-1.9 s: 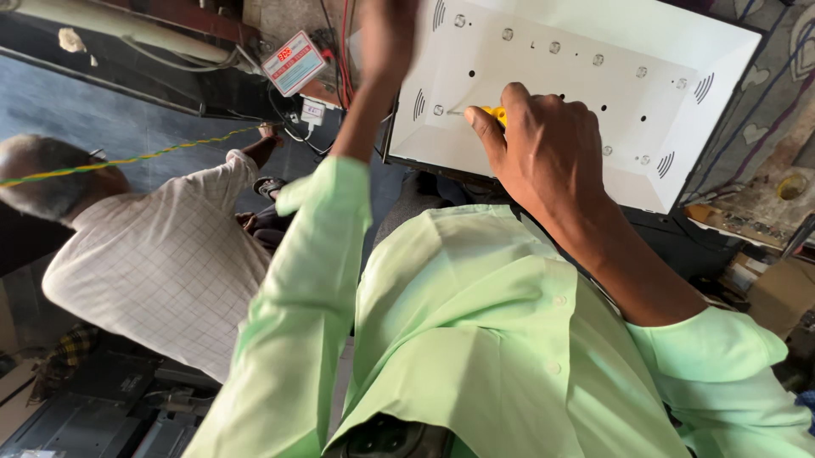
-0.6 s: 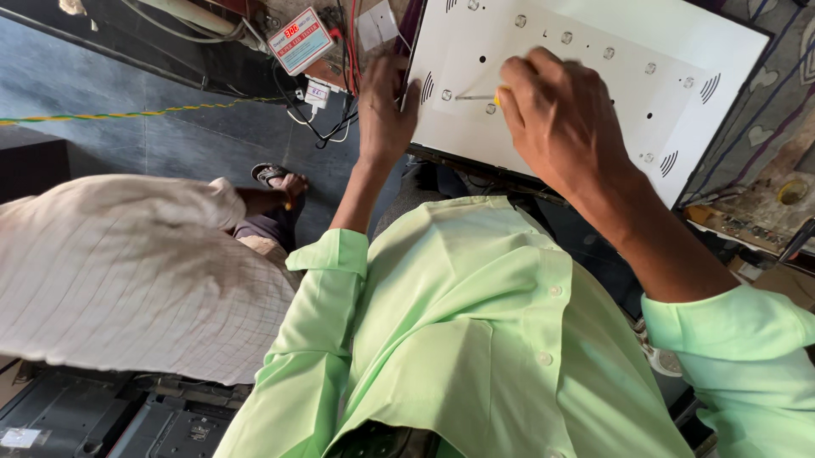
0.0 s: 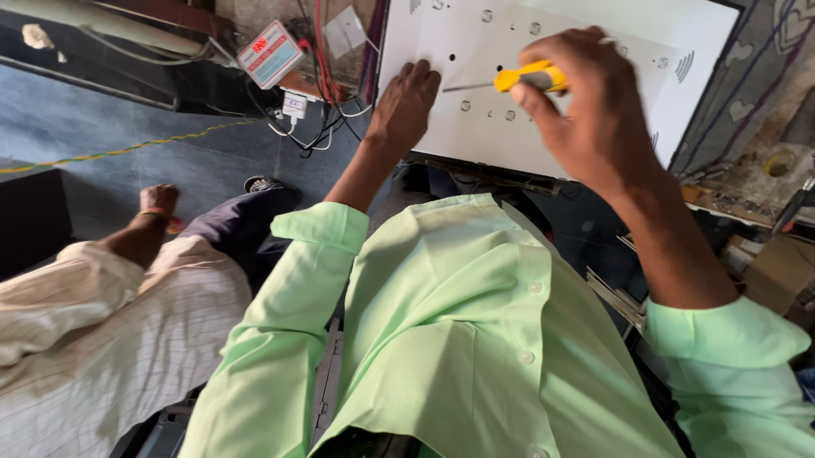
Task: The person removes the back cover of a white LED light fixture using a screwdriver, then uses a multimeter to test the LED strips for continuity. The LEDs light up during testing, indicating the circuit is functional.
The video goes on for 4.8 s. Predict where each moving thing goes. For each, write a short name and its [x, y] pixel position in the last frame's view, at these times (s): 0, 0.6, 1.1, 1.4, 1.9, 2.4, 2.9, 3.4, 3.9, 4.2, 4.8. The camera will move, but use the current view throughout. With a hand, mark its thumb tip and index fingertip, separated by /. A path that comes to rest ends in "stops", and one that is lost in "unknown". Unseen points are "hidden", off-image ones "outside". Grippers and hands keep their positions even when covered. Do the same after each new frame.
yellow-handled screwdriver: [507, 81] [602, 128] [603, 126] [607, 127] [616, 124] [618, 122] [602, 124] [605, 122] [627, 120] [692, 123] [717, 158]
left hand: [422, 96]/[431, 87] [438, 94]/[436, 84] [507, 106]/[517, 103] [519, 119]/[532, 119] [519, 116]/[533, 117] [521, 113]/[534, 114] [489, 170]/[525, 117] [515, 128]/[530, 108] [521, 113]/[529, 107] [507, 116]/[522, 107] [505, 117]/[510, 110]
right hand: [516, 93]/[526, 65] [610, 135]/[628, 125] [616, 132]/[630, 123] [621, 134]/[635, 124] [629, 128]/[643, 122] [632, 124]/[648, 119] [603, 126]/[625, 131] [614, 132]/[622, 130] [629, 138]/[650, 104] [695, 138]/[715, 127] [731, 162]/[746, 160]

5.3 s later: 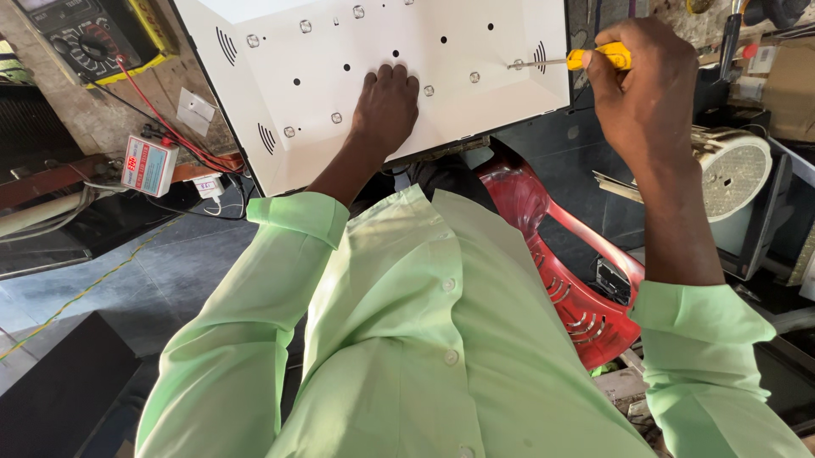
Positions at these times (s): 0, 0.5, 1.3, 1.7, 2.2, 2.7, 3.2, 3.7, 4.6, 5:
yellow-handled screwdriver: [574, 60] [581, 58] [582, 53] [576, 65] [578, 64] [571, 57] [555, 67] [566, 71] outside outside
left hand: [409, 101]/[406, 88] [406, 94]/[404, 81] [398, 92]/[394, 89] [396, 89]/[390, 91] [397, 88]/[391, 90] [396, 88]/[392, 88] [443, 71]/[433, 69] [489, 73]/[490, 74] [493, 87]/[502, 75] [504, 84]/[509, 73]
right hand: [590, 57]/[602, 49] [603, 46]/[615, 42] [610, 37]/[635, 49] [600, 51]/[621, 58] [601, 49]/[624, 61] [556, 56]/[583, 63] [567, 66]/[584, 64] [579, 87]/[587, 59] outside [633, 18]/outside

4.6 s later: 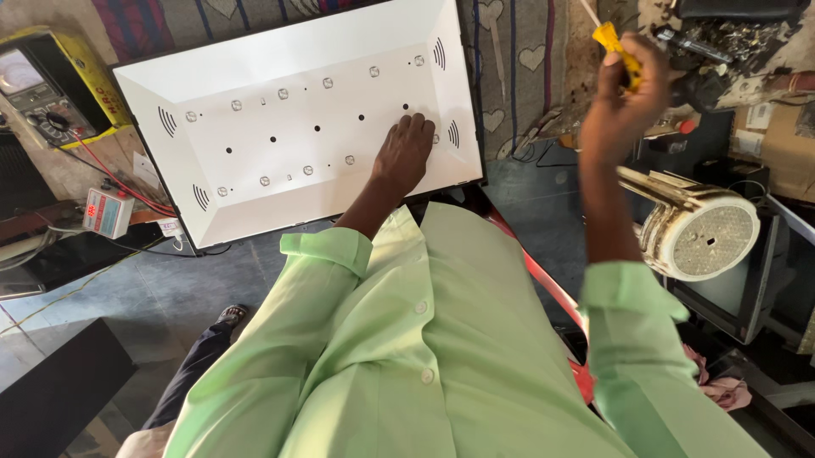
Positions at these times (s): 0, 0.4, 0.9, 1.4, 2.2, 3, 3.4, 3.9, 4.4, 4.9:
yellow-handled screwdriver: [607, 37] [550, 47] [549, 39] stops
thin metal tweezers: hidden hidden hidden hidden [480, 25] [523, 99] [532, 95] [517, 83] [462, 90] [470, 67]
left hand: [420, 145]/[426, 135] [427, 143]/[431, 134] [495, 48]/[506, 41] outside [359, 163]/[366, 154] [345, 171]/[351, 159] [355, 176]/[354, 159] [429, 186]/[426, 152] [437, 181]/[432, 144] [401, 171]/[408, 142]
right hand: [610, 55]/[620, 43] [536, 84]/[543, 57] [566, 84]/[571, 67] [548, 88]/[551, 75] [497, 50]/[504, 20] [511, 102]/[516, 102] [516, 99]/[518, 96] [503, 100]/[509, 93] [474, 103]/[479, 97] [479, 91]/[482, 83]

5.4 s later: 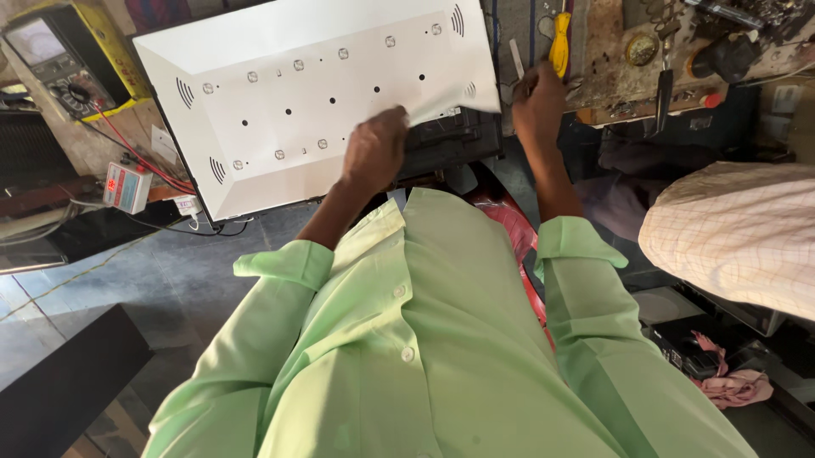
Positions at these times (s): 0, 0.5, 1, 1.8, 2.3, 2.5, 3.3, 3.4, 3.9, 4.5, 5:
white reflector sheet: [332, 100] [341, 102] [343, 100] [344, 104] [341, 107] [337, 115] [332, 117] [332, 116] [336, 101] [337, 106] [294, 131]
thin metal tweezers: [517, 61] [528, 85] stops
left hand: [403, 124]/[402, 122] [393, 154]/[400, 128] [358, 184]/[349, 153] [350, 190]/[345, 182] [328, 192]/[318, 171] [299, 190]/[298, 180] [295, 183]/[291, 172] [293, 182]/[289, 172] [271, 134]/[266, 115] [300, 157]/[302, 139] [288, 184]/[287, 178]
right hand: [523, 79]/[530, 74] [413, 147]/[412, 141] [437, 151]/[429, 147] [381, 170]/[373, 170] [379, 161]/[370, 162] [373, 163]/[365, 164] [358, 190]/[339, 168] [358, 190]/[340, 167] [353, 175]/[340, 152] [310, 194]/[301, 177] [346, 170]/[340, 156]

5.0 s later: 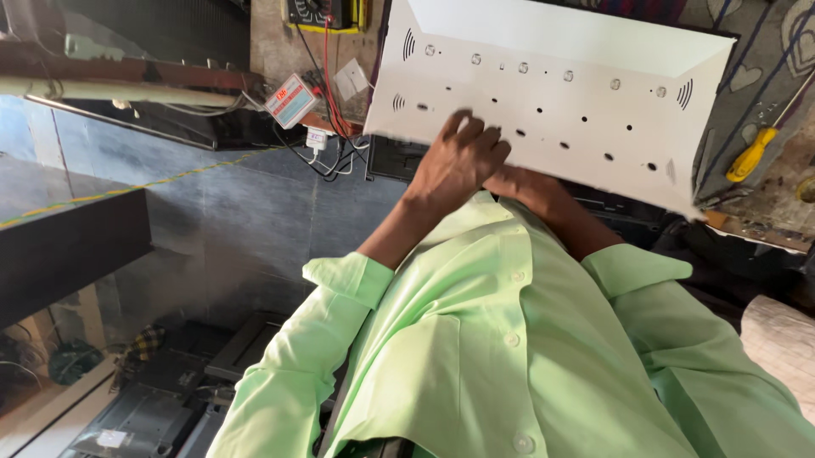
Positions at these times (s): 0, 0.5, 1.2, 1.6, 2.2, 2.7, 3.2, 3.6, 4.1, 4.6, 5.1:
white reflector sheet: [539, 109] [580, 48] [567, 50] [569, 43] [569, 53] [564, 71] [576, 54] [580, 56] [573, 59] [568, 69] [583, 59]
white LED strip: [549, 153] [549, 153] [518, 143] [521, 141] [524, 142] [520, 152] [504, 137] [508, 139] [509, 153] [508, 154] [493, 149]
left hand: [492, 156]/[496, 150] [498, 64]/[508, 50] [457, 141]/[464, 124] [437, 148]/[441, 124] [458, 132]/[452, 126] [461, 127]/[457, 123] [462, 121]/[446, 134] [469, 126]/[479, 141] [475, 126]/[477, 131] [474, 125]/[478, 131] [460, 126]/[464, 130]
right hand: [490, 160]/[490, 143] [522, 85]/[512, 68] [512, 100]/[503, 85] [512, 102]/[502, 84] [501, 124]/[487, 109] [495, 132]/[493, 128] [494, 133]/[496, 129] [489, 133]/[492, 127] [487, 137]/[496, 130] [492, 132]/[499, 128] [487, 123]/[491, 120]

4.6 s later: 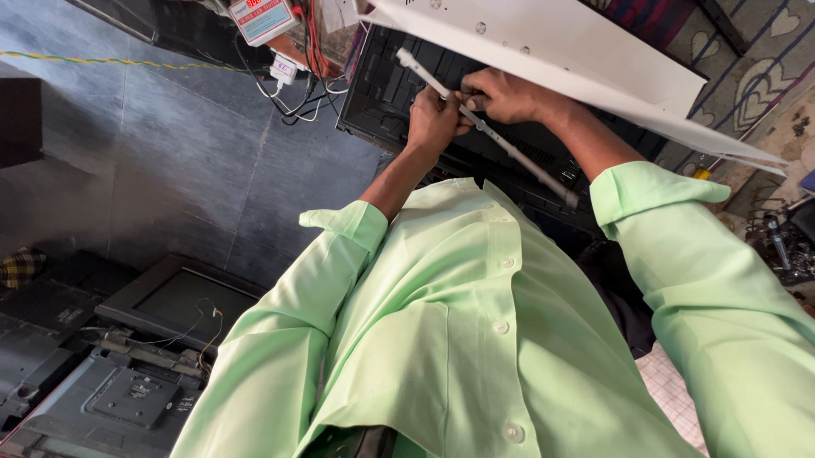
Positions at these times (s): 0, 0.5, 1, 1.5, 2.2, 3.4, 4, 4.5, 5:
white reflector sheet: [548, 61] [564, 53] [546, 72] [523, 78] stops
white LED strip: [486, 129] [471, 121] [454, 142] [409, 172] [440, 66] [455, 86] stops
red and black test leads: [313, 53] [313, 53] [313, 53] [313, 53] [313, 53] [297, 55] [299, 56] [303, 67] [302, 102]
left hand: [456, 93]/[457, 101] [441, 91]/[444, 97] [408, 122]/[413, 114] [374, 160]/[380, 146] [295, 91]/[299, 88] [291, 66]/[288, 63] [299, 57]/[293, 52] [295, 56]/[298, 53] [276, 101]/[299, 98]
right hand: [473, 104]/[479, 101] [470, 93]/[474, 91] [467, 124]/[466, 111] [443, 188]/[436, 179] [443, 96]/[449, 79] [333, 160]/[325, 150] [330, 175]/[324, 166] [293, 147]/[307, 88] [299, 116]/[297, 131]

